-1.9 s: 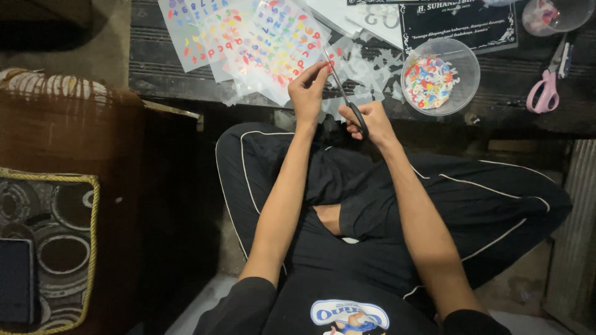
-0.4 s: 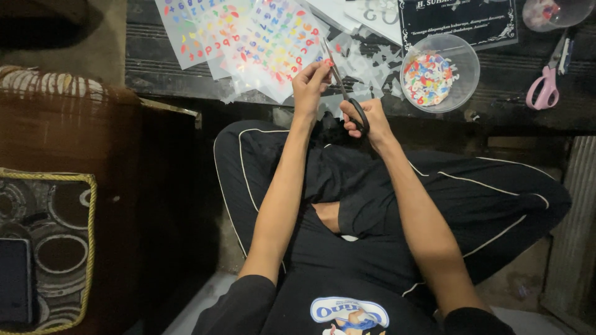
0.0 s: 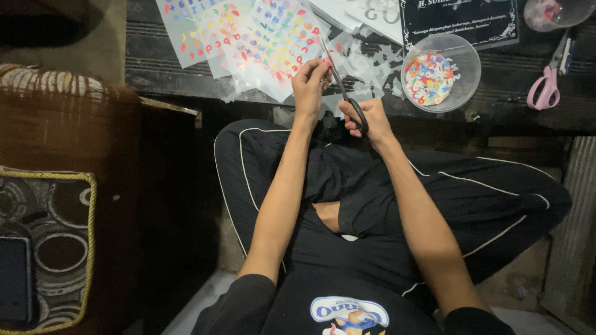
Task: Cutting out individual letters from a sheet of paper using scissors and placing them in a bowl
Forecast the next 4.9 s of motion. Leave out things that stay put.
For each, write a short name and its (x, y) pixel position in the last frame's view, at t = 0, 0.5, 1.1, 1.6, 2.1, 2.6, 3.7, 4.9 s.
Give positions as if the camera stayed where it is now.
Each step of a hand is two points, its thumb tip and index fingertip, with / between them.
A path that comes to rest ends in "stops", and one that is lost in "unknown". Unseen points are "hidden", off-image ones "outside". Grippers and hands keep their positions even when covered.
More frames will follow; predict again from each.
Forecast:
black-handled scissors: (345, 94) (344, 95) (347, 95) (354, 90) (348, 96) (349, 103) (396, 72) (438, 75)
small red cut-out letter: (328, 62) (325, 60) (329, 62) (322, 60) (328, 64) (328, 78) (359, 94) hidden
left hand: (326, 63)/(327, 67) (322, 61)/(323, 61) (327, 62)/(329, 61) (319, 62)/(323, 61) (329, 64)/(329, 64) (327, 80)/(329, 77) (363, 92)/(362, 92) (334, 65)/(334, 69)
right hand: (338, 104)/(346, 120) (337, 106)/(354, 123) (340, 105)/(355, 123) (343, 101)/(359, 118) (337, 108)/(356, 124) (339, 120)/(362, 130) (362, 88)/(372, 84) (410, 72)/(414, 78)

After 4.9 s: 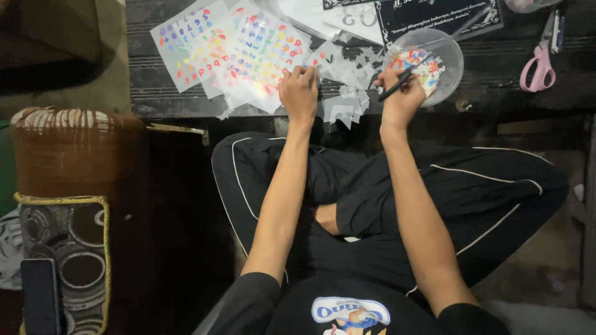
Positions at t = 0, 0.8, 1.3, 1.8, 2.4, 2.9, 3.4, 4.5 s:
black-handled scissors: (413, 67) (390, 64) (389, 63) (378, 65) (328, 101) (321, 104) (325, 99) (328, 101)
translucent strip with red letters: (319, 59) (343, 82) (340, 81) (313, 73) (294, 68) (294, 73) (304, 66) (299, 69)
left hand: (315, 71)/(315, 74) (343, 88)/(346, 86) (341, 87)/(334, 94) (303, 74)/(306, 74) (289, 70)/(288, 74) (303, 73)/(300, 80) stops
right hand: (386, 67)/(390, 73) (346, 78)/(358, 78) (345, 82)/(359, 78) (344, 80)/(356, 79) (314, 114)/(325, 126) (310, 122)/(320, 118) (315, 112)/(325, 121) (318, 111)/(332, 125)

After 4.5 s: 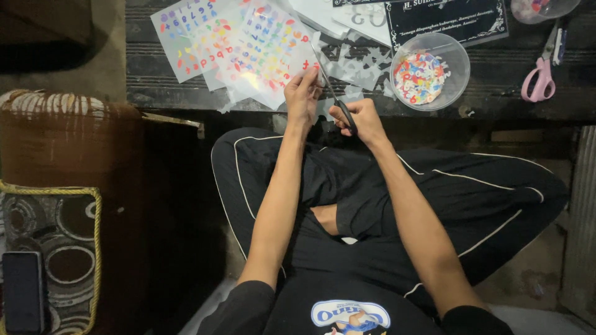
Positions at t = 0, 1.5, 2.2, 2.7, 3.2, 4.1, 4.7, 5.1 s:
black-handled scissors: (336, 99) (338, 102) (343, 101) (338, 100) (336, 106) (335, 99) (361, 81) (370, 85)
translucent strip with red letters: (306, 64) (304, 70) (305, 67) (295, 60) (302, 64) (313, 45) (349, 19) (357, 17)
left hand: (317, 67)/(313, 77) (320, 78)/(308, 83) (318, 72)/(311, 79) (300, 66)/(300, 68) (306, 71)/(307, 73) (316, 58)/(315, 58) (350, 42)/(348, 44) (353, 40)/(352, 40)
right hand: (326, 108)/(339, 124) (334, 115)/(346, 129) (334, 114)/(353, 128) (329, 114)/(340, 125) (322, 123)/(333, 124) (324, 111)/(332, 127) (348, 91)/(342, 113) (351, 96)/(355, 123)

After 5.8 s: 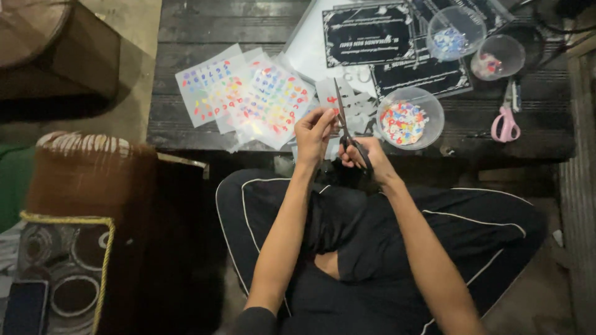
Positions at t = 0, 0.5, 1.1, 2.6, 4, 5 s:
left hand: (332, 112)/(331, 113) (329, 113)/(327, 116) (328, 112)/(326, 113) (312, 106)/(310, 100) (315, 107)/(309, 104) (318, 107)/(318, 106)

